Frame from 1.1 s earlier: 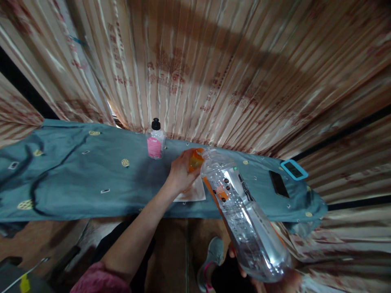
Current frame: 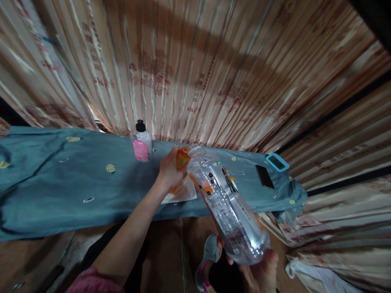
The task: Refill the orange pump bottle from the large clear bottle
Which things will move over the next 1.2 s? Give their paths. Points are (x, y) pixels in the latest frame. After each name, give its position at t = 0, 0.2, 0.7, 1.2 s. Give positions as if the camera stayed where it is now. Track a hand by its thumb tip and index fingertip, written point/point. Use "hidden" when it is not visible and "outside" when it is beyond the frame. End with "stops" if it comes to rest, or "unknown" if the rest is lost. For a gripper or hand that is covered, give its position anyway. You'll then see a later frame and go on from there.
right hand: (273, 249)/(237, 229) (272, 250)/(235, 226) (263, 249)/(236, 225) (258, 248)/(238, 228)

